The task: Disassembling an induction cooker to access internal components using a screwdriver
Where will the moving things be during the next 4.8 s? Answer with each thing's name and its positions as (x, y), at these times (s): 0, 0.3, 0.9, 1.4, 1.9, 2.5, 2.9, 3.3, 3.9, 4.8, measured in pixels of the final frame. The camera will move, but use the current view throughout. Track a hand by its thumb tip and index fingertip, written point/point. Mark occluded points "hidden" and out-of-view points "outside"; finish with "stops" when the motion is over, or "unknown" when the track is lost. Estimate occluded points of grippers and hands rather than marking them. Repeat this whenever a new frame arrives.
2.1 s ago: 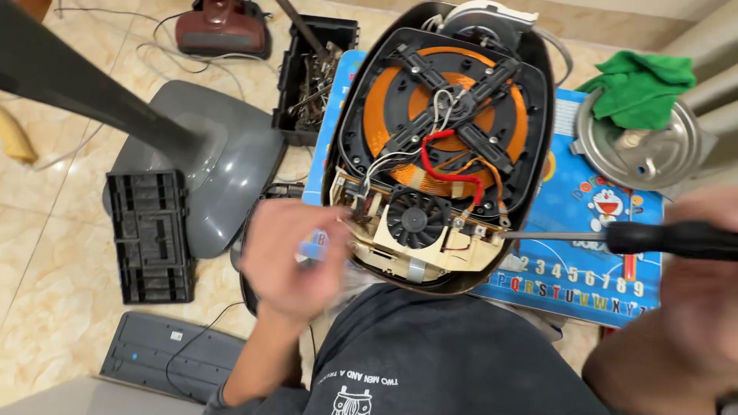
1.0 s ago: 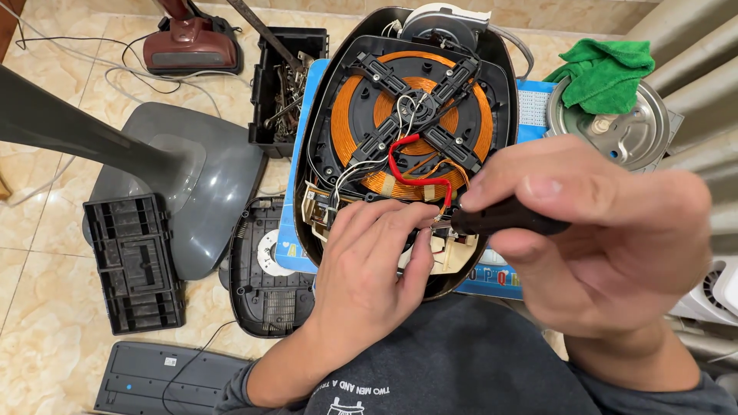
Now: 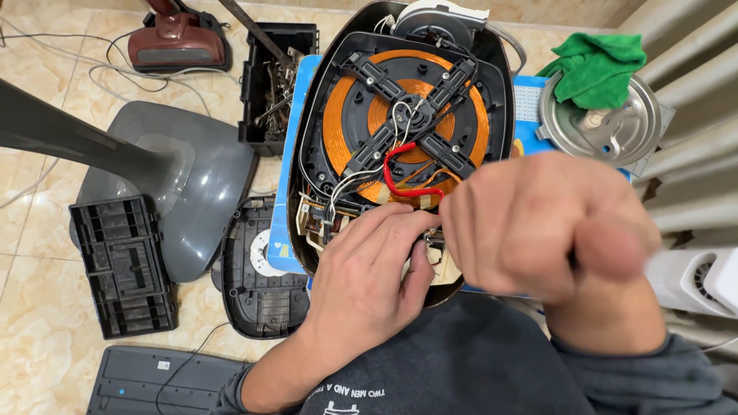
black-handled screwdriver: (469, 224) (459, 225) (447, 232) (436, 238) (419, 241) (442, 223) (441, 222) (441, 222) (440, 220) (432, 231)
right hand: (605, 211)/(562, 265) (595, 120)/(538, 214) outside/(510, 356) (561, 189)/(533, 262) (519, 263)/(523, 274) (458, 222)/(471, 203) (468, 253)/(454, 212) (466, 226)/(474, 219) (480, 212)/(452, 197) (449, 224)/(469, 196)

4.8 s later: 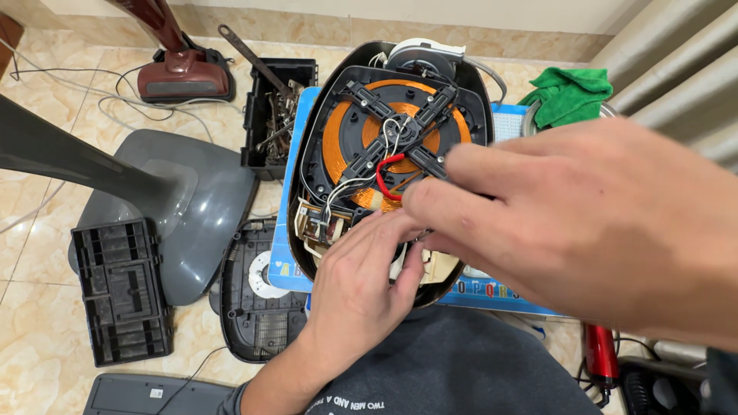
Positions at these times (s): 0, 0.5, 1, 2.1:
black-handled screwdriver: (427, 233) (441, 218) (433, 233) (464, 210)
left hand: (413, 243)/(419, 221) (416, 242)/(420, 225) (418, 241)/(421, 226) (427, 239)/(423, 215)
right hand: (441, 227)/(458, 201) (450, 217)/(457, 196) (441, 209)/(458, 179) (448, 227)/(453, 179)

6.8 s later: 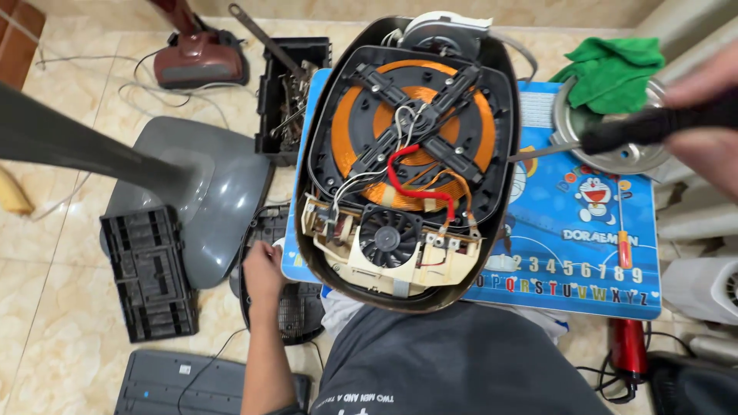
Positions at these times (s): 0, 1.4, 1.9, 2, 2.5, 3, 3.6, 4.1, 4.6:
black-handled screwdriver: hidden hidden hidden hidden (569, 149) (590, 135) (496, 162) (518, 149) (536, 140)
opened induction cooker with copper coil: (408, 159) (433, 191) (429, 178) stops
left hand: (274, 246)/(270, 254) (353, 140)/(355, 97) (376, 99)/(377, 70) (431, 128)/(439, 105) (474, 177)/(500, 167) (479, 170)/(493, 175) (475, 173)/(490, 173) (472, 174)/(485, 177) (476, 176)/(479, 178)

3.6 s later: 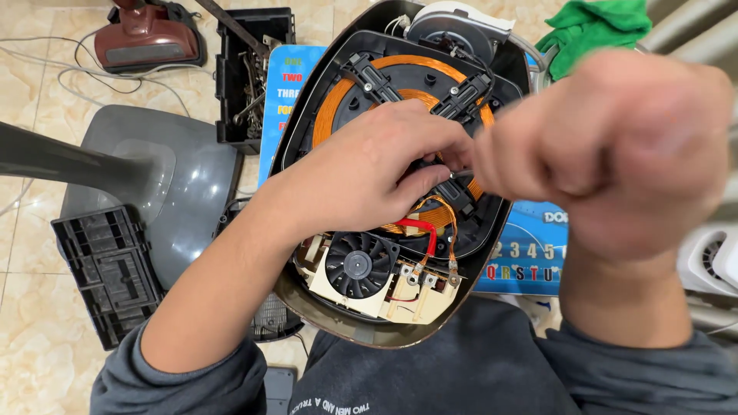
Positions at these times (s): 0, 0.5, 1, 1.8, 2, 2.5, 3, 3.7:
black-handled screwdriver: (464, 174) (492, 152) (513, 135) (494, 143) (499, 147) (497, 147) (496, 149) (504, 126)
left hand: (448, 171)/(465, 171) (445, 172)/(459, 176) (450, 174)/(453, 176) (450, 176)/(451, 178) (454, 179)/(461, 174) (454, 180)/(463, 164) (443, 177)/(495, 141) (452, 182)/(469, 162)

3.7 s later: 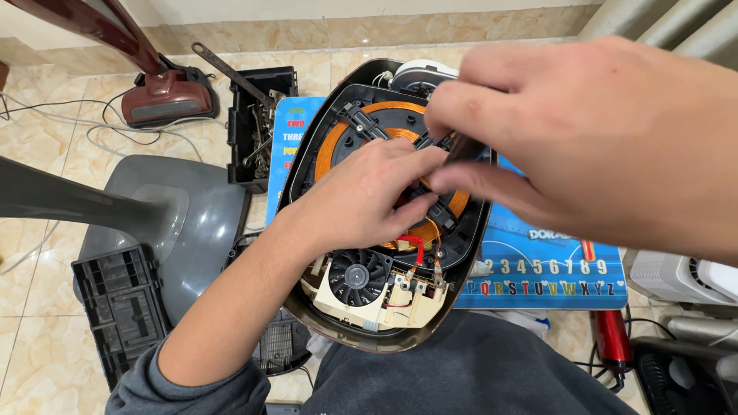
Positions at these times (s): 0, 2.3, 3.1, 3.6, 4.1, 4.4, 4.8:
black-handled screwdriver: (464, 150) (566, 65) (477, 50) (477, 49) (497, 36) (473, 59) (465, 67)
left hand: (432, 200)/(443, 182) (247, 246)/(245, 245) (427, 103)/(447, 100) (428, 107)/(439, 112) (427, 105)/(435, 115) (425, 109)/(438, 113) (446, 106)/(444, 114)
right hand: (463, 170)/(459, 141) (597, 47)/(585, 28) (472, 17)/(479, 3) (461, 23)/(475, 2) (439, 55)/(497, 22) (425, 21)/(489, 23) (429, 14)/(485, 23)

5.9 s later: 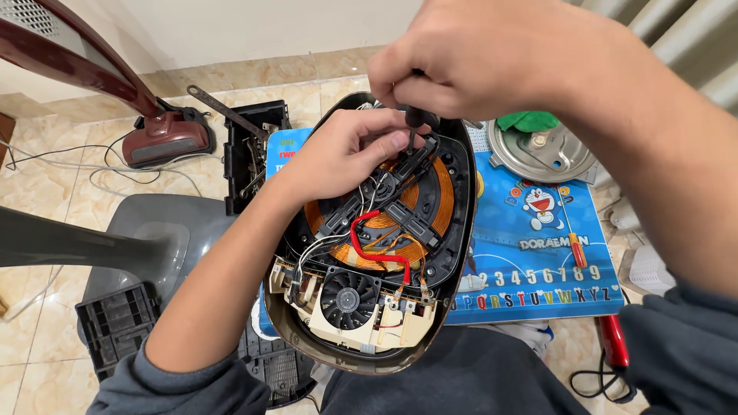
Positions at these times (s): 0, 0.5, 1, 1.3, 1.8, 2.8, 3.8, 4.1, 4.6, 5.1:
black-handled screwdriver: (417, 115) (418, 111) (418, 104) (419, 115) (418, 114) (418, 97) (422, 93) (416, 112) (413, 112) (417, 80)
left hand: (406, 137)/(421, 143) (410, 134)/(414, 143) (410, 139)/(418, 143) (410, 142)/(416, 148) (408, 144)/(414, 145) (389, 147)/(411, 149) (397, 150)/(416, 139) (397, 153)/(412, 115) (404, 155)/(405, 99) (406, 151)/(391, 109)
right hand: (404, 89)/(405, 108) (417, 47)/(408, 63) (455, 90)/(420, 100) (392, 84)/(431, 84) (387, 95)/(414, 83) (423, 101)/(403, 100) (415, 109)/(394, 99) (398, 82)/(410, 61) (393, 79)/(425, 60) (396, 102)/(389, 93)

